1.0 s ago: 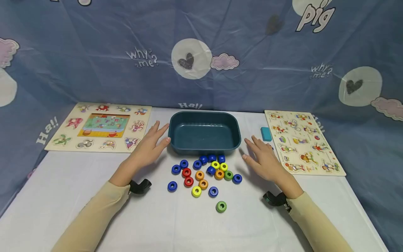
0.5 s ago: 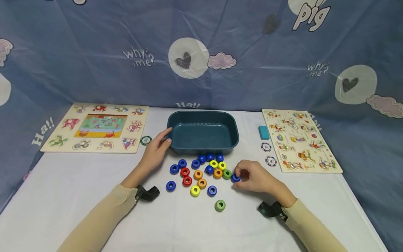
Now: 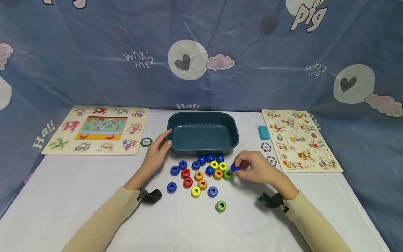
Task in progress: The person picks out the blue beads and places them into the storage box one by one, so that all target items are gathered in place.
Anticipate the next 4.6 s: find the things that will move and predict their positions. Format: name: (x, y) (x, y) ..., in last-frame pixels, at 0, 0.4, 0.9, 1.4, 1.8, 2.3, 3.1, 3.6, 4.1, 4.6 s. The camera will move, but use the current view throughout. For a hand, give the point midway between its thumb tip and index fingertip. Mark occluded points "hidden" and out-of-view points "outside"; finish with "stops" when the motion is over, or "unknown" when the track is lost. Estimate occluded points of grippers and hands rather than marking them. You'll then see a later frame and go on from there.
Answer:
blue bead: (236, 167) (193, 134) (176, 142) stops
blue bead: (210, 171) (210, 171) (210, 171) (210, 171) (210, 171) (210, 173) (209, 172) (193, 136) (183, 140) (183, 140)
right hand: (230, 170) (188, 138) (173, 143) (188, 141) (214, 162) (204, 176) (203, 174) (186, 138) (180, 140) (175, 143)

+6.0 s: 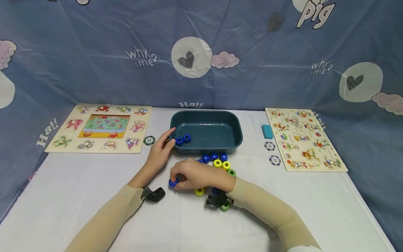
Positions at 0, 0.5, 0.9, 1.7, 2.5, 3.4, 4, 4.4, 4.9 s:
blue bead: (173, 183) (194, 130) (199, 134) (194, 140) stops
blue bead: (178, 169) (178, 169) (178, 169) (178, 169) (177, 169) (176, 167) (198, 137) (202, 138) (204, 139)
right hand: (171, 184) (190, 133) (195, 136) (190, 139) (173, 169) (172, 168) (192, 139) (198, 138) (200, 139)

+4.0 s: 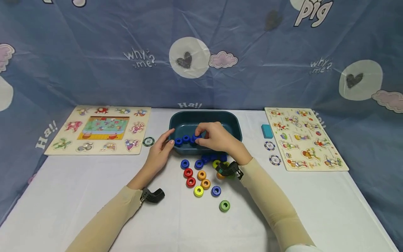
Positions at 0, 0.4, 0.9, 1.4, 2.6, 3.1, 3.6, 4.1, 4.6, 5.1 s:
blue bead: (199, 165) (199, 165) (199, 165) (199, 165) (199, 165) (198, 164) (198, 163) (197, 163) (202, 149) (210, 139)
right hand: (191, 140) (197, 138) (199, 139) (197, 138) (198, 167) (195, 168) (196, 169) (196, 168) (198, 150) (205, 137)

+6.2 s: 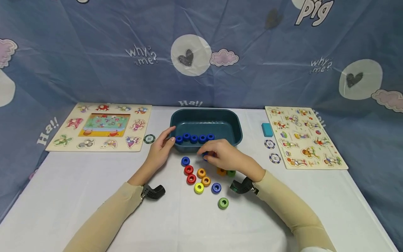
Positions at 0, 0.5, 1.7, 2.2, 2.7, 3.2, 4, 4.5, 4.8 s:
blue bead: (205, 155) hidden (217, 138) (215, 141) stops
blue bead: (223, 156) (223, 156) (223, 156) (223, 156) (223, 156) (225, 157) (223, 128) (217, 134) (218, 135)
right hand: (197, 156) (198, 160) (212, 138) (211, 134) (220, 157) (221, 158) (217, 130) (212, 130) (210, 171)

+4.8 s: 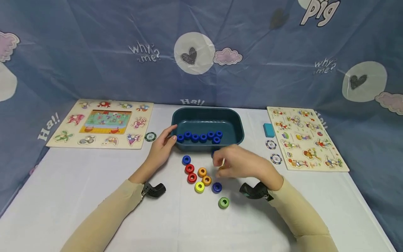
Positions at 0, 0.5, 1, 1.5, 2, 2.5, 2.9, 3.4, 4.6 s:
blue bead: (217, 188) (215, 186) (215, 125) (213, 130) stops
blue bead: (186, 160) (186, 160) (186, 160) (186, 160) (186, 160) (186, 162) (187, 161) (210, 131) (204, 133)
right hand: (212, 170) (212, 185) (210, 127) (209, 130) (202, 127) (183, 162) (183, 163) (205, 132) (203, 129)

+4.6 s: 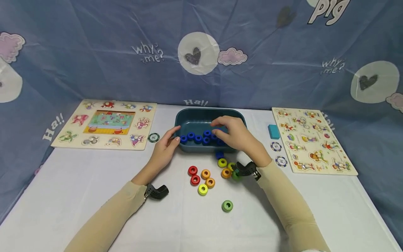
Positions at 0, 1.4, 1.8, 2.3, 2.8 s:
blue bead: (220, 155) (215, 147) (226, 127) (224, 130) (225, 132)
right hand: (207, 131) (206, 152) (217, 129) (217, 130) (217, 137)

